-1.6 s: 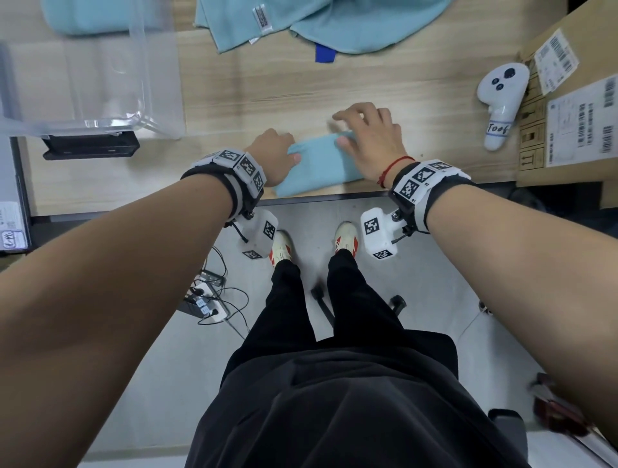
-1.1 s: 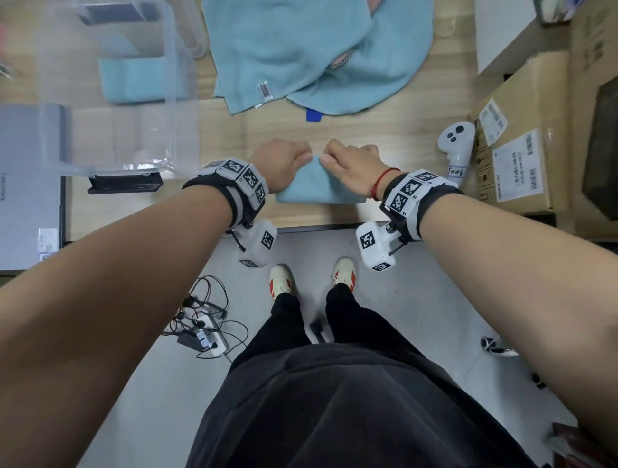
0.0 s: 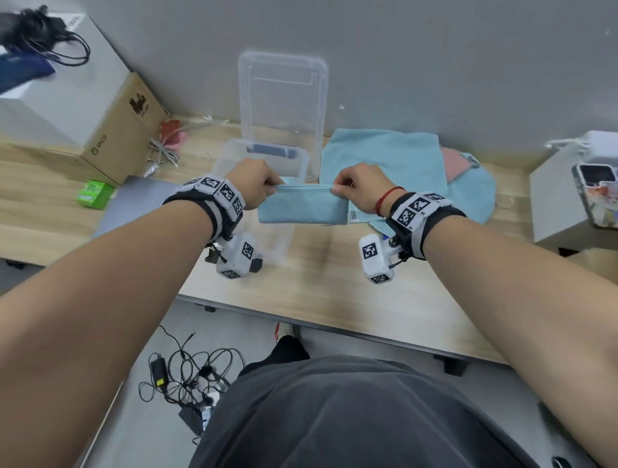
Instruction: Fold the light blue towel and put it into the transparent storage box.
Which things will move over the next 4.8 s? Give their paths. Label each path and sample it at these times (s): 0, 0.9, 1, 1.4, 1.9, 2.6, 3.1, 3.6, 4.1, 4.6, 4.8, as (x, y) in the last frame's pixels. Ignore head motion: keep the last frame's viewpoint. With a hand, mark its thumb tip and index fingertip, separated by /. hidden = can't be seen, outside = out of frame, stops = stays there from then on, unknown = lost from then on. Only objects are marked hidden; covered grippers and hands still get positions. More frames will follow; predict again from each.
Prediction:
light blue towel: (303, 205) (262, 183) (262, 182) (259, 176) (258, 180) (255, 175) stops
light blue towel: (386, 159) (386, 159) (386, 159) (386, 159) (386, 159) (386, 159) (386, 159) (384, 166) (392, 166) (405, 170) (395, 180)
left hand: (271, 185)/(282, 182) (240, 171)/(249, 169) (240, 169)/(249, 168) (228, 154)/(236, 144) (227, 154)/(233, 144) (253, 134)/(258, 133) (341, 174)/(343, 175) (378, 191)/(382, 180) (393, 159)/(410, 135) (383, 172)/(398, 157) (373, 187)/(394, 155)
right hand: (334, 188)/(336, 191) (293, 179)/(291, 182) (295, 178)/(292, 181) (292, 164)/(289, 162) (270, 204)/(256, 187) (318, 149)/(314, 152) (405, 202)/(424, 179) (421, 188)/(443, 193) (422, 164)/(428, 166) (427, 140)/(414, 141) (423, 153)/(416, 148)

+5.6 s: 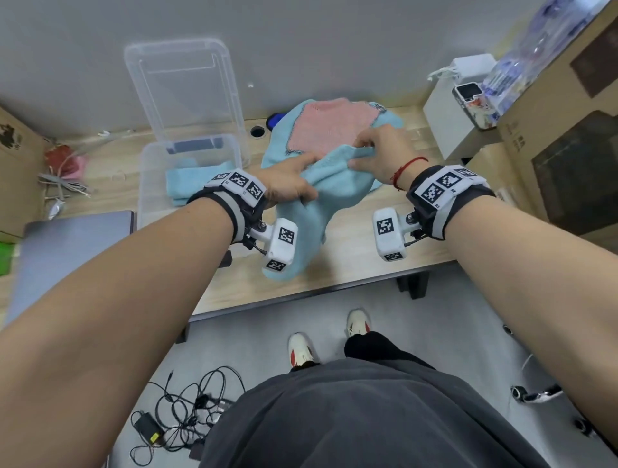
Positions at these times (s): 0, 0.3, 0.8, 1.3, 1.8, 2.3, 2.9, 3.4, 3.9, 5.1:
light blue towel: (319, 198) (325, 189) (349, 177) (336, 184) (336, 188) (339, 182) (344, 148) (344, 239) (340, 243) (336, 235)
left hand: (314, 200)/(331, 171) (335, 162)/(322, 174) (316, 177)/(291, 170) (305, 151)/(293, 158) (302, 139)/(293, 164) (274, 146)/(278, 141) (266, 115)/(265, 139) (294, 237)/(287, 247) (275, 234)/(274, 237) (273, 218)/(274, 221)
right hand: (350, 160)/(354, 153) (361, 153)/(359, 147) (399, 126)/(404, 124) (405, 135)/(407, 132) (402, 144)/(403, 143) (406, 127)/(403, 125) (431, 104)/(435, 129) (410, 221)/(418, 236) (394, 204)/(393, 212) (388, 188)/(391, 199)

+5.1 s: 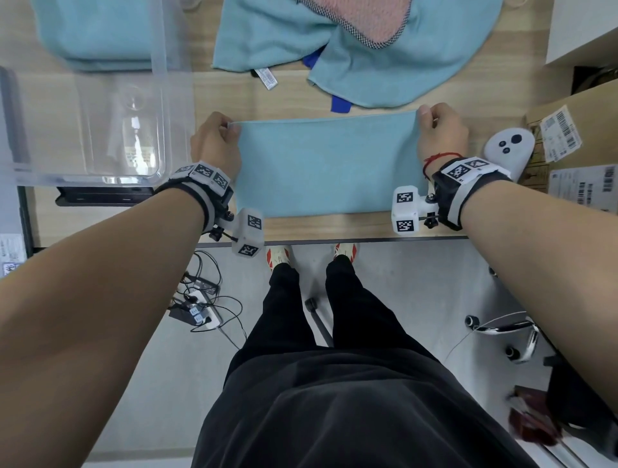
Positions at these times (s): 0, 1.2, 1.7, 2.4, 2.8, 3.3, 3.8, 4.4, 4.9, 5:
light blue towel: (326, 166) (334, 159) (334, 159) (346, 165) (353, 169) (303, 164) stops
left hand: (231, 126)/(233, 131) (314, 159)/(298, 133) (324, 179)/(316, 133) (372, 204)/(362, 143) (329, 177)/(318, 147) (266, 207)/(261, 178) (260, 203)/(263, 179) (279, 197)/(264, 195) (272, 191)/(261, 193) (272, 190)/(261, 193)
right hand: (428, 107)/(426, 125) (356, 155)/(357, 147) (416, 178)/(441, 164) (412, 162)/(425, 166) (417, 166)/(442, 129) (313, 158)/(308, 144) (278, 181)/(272, 166) (316, 175)/(308, 157) (335, 203)/(342, 177) (345, 205)/(342, 178)

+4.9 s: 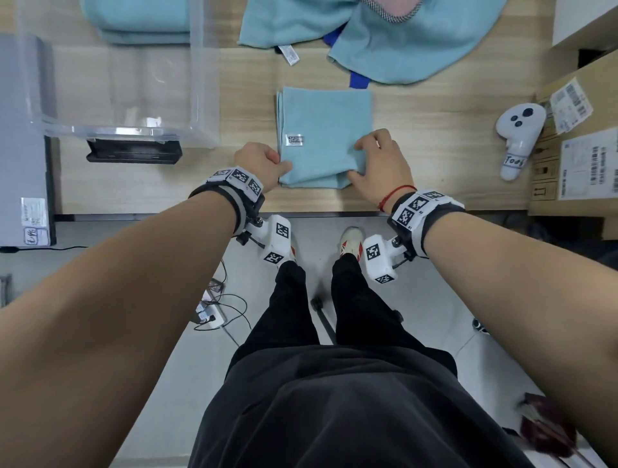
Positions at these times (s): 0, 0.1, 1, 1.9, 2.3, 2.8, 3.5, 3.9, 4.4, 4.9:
light blue towel: (324, 137) (324, 137) (327, 140) (328, 158) (326, 150) (327, 142) (327, 140) (326, 142) (333, 149) (357, 161)
left hand: (291, 162)/(281, 164) (291, 161)/(280, 164) (289, 166)/(293, 155) (289, 214)/(306, 180) (304, 160)/(289, 172) (301, 164)/(294, 151) (289, 127)/(266, 146) (286, 132)/(270, 149) (312, 139)/(298, 143) (332, 143)/(308, 168)
right hand: (353, 174)/(359, 149) (362, 177)/(359, 151) (355, 205)/(349, 162) (367, 195)/(377, 192) (359, 197)/(362, 171) (365, 141)/(367, 150) (363, 126)/(385, 145) (361, 127)/(379, 150) (364, 130)/(371, 129) (383, 136)/(384, 131)

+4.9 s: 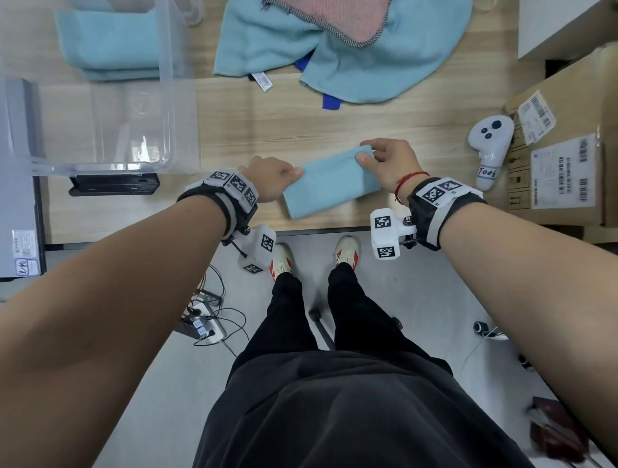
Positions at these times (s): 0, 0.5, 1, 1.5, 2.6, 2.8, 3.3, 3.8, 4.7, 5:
light blue towel: (330, 181) (339, 124) (151, 38) (76, 12) (85, 24) (85, 28) (93, 16) stops
light blue towel: (396, 60) (396, 60) (396, 60) (396, 60) (396, 60) (396, 60) (396, 60) (396, 60) outside outside
pink cloth: (343, 16) (343, 16) (343, 16) (343, 16) (343, 16) (343, 16) (343, 16) outside outside outside
left hand: (304, 165)/(286, 189) (289, 104)/(275, 124) outside/(69, 6) outside outside outside outside outside outside outside
right hand: (355, 155)/(358, 149) (384, 94)/(394, 94) outside outside (133, 48)/(113, 26) (137, 47)/(113, 18) outside (349, 4)/outside outside outside

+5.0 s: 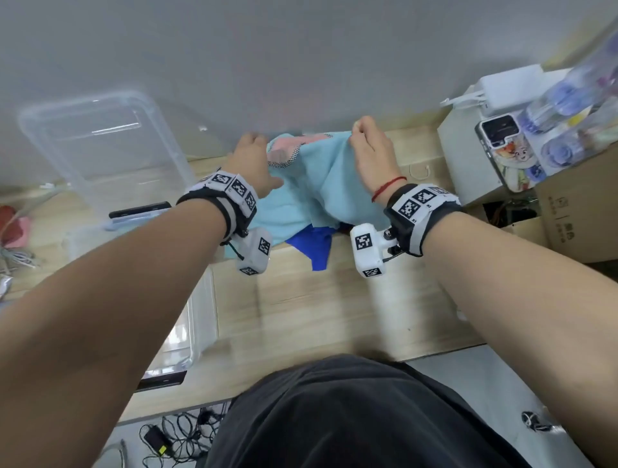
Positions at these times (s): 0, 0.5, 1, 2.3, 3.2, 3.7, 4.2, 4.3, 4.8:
light blue towel: (333, 178) (306, 142) (294, 218) (314, 261) (315, 241) (325, 307) (323, 323) (321, 320) (315, 313)
pink cloth: (288, 148) (288, 198) (288, 198) (288, 198) (288, 198) (288, 198) (288, 198) (288, 198) hidden
left hand: (278, 181)/(266, 147) (283, 100)/(287, 113) (275, 172)/(238, 199) (185, 246)/(195, 248) (124, 208)/(132, 253) (235, 307)/(238, 324) (241, 315)/(244, 325) (238, 312)/(240, 320) (236, 304)/(239, 310)
right hand: (355, 135)/(356, 142) (307, 87)/(301, 78) (285, 201)/(299, 188) (451, 192)/(444, 224) (500, 165)/(487, 208) (420, 293)/(419, 312) (403, 288)/(402, 299) (398, 280)/(398, 290) (380, 264)/(381, 267)

